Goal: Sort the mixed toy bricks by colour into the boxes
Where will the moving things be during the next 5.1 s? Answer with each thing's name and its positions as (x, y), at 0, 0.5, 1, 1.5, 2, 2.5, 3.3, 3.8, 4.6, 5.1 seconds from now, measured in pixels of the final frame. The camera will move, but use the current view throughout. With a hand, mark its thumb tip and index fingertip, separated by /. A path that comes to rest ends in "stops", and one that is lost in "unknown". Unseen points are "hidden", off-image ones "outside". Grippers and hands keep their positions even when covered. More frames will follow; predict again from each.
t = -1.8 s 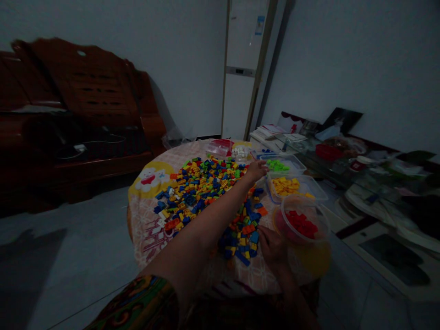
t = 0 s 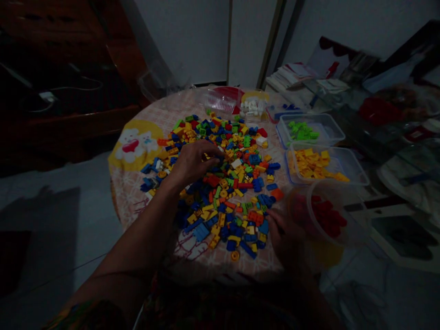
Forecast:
left hand: (221, 161)/(222, 156) (179, 138)/(178, 136) (149, 135)/(152, 133) (147, 135)/(149, 133) (141, 134)/(143, 132) (141, 134)/(142, 132) (140, 133)/(140, 132) (99, 130)/(103, 132) (115, 138)/(108, 135) (122, 137)/(114, 134)
right hand: (271, 218)/(265, 211) (264, 214)/(259, 208) (211, 200)/(197, 192) (222, 197)/(210, 193) (221, 199)/(208, 195) (222, 212)/(208, 204) (194, 192)/(185, 178) (199, 206)/(191, 200) (226, 195)/(217, 185) (251, 172)/(246, 168)

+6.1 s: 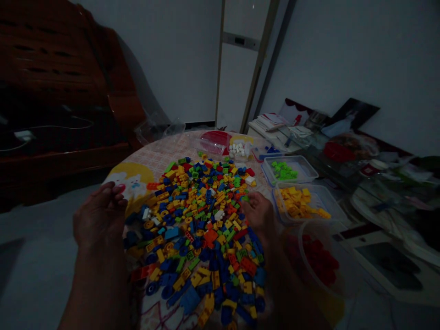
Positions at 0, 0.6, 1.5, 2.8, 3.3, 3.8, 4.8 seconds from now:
left hand: (118, 195)/(113, 186) (123, 193)/(118, 186) (128, 191)/(125, 186) unknown
right hand: (241, 200)/(243, 199) (253, 178)/(254, 172) (253, 198)/(246, 190) (236, 228)/(233, 225) (221, 216)/(214, 213) (210, 205)/(202, 198) (226, 218)/(227, 227)

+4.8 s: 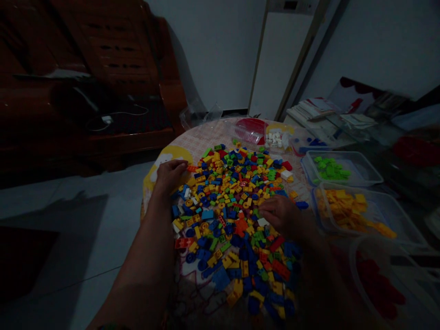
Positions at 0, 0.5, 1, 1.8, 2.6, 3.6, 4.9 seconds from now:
flat green toy brick: hidden hidden (257, 199) (274, 174) hidden hidden hidden
right hand: (259, 209)/(258, 218) (248, 212)/(240, 212) (261, 204)/(255, 205) (276, 173)/(276, 170) (304, 168)/(309, 166) (271, 178)/(267, 178) (228, 175)/(224, 175)

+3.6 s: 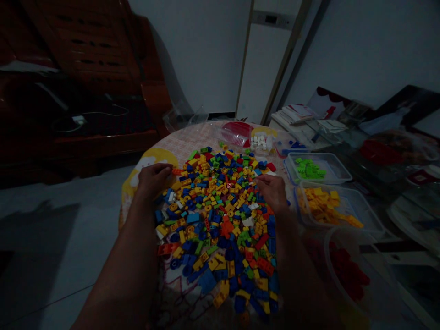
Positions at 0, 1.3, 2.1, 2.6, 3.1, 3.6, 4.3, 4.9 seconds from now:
right hand: (255, 179)/(253, 179) (215, 177)/(211, 177) (224, 175)/(219, 174) (222, 183)/(218, 182) (221, 182)/(217, 178) (206, 207)/(202, 203) (203, 207)/(205, 206) (206, 196)/(206, 199)

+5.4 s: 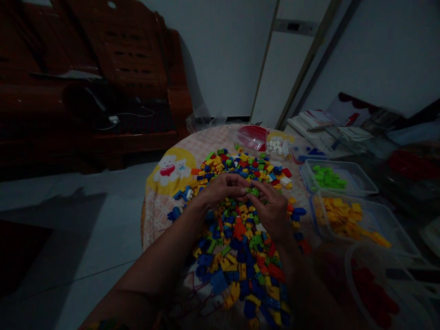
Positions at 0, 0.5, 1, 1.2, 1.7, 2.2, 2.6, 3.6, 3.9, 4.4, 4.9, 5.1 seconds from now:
green toy brick: (253, 192) (255, 194) (254, 194) (253, 193) (253, 195) (252, 194) (252, 196) (266, 190) hidden hidden hidden hidden
left hand: (249, 193)/(249, 188) (251, 198)/(249, 190) (251, 198)/(250, 190) (251, 198)/(250, 192) (253, 195)/(248, 197) (252, 193)/(249, 196) (253, 195)/(247, 198) (249, 196)/(247, 192) (249, 195)/(248, 191) (242, 184)/(239, 182) (239, 178)/(235, 178) (250, 202)/(251, 201)
right hand: (250, 193)/(248, 183) (254, 197)/(256, 174) (254, 197)/(260, 172) (253, 198)/(256, 176) (252, 199)/(247, 188) (253, 198)/(249, 187) (252, 200)/(248, 188) (270, 187)/(270, 183) (307, 175)/(322, 168) (281, 215)/(275, 206) (282, 224)/(277, 220) (285, 239)/(278, 233)

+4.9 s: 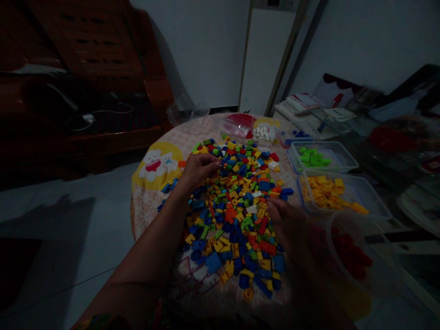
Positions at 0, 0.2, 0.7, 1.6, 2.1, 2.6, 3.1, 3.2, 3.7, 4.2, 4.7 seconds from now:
small green toy brick: hidden hidden (250, 197) (256, 149) hidden hidden hidden hidden hidden hidden hidden
small green toy brick: hidden hidden hidden hidden hidden hidden hidden hidden (255, 180) (289, 163) hidden
left hand: (224, 165)/(221, 166) (237, 187)/(238, 186) (248, 201)/(246, 200) (254, 155)/(252, 151) (285, 168)/(284, 165) (266, 171)/(267, 168) (243, 179)/(245, 179) (244, 178)/(247, 177) (256, 185)/(255, 183) (286, 160)/(286, 159) (269, 163)/(273, 157)
right hand: (269, 204)/(265, 201) (272, 217)/(266, 213) (278, 239)/(271, 233) (270, 228)/(266, 217) (277, 228)/(272, 234) (279, 229)/(275, 236) stops

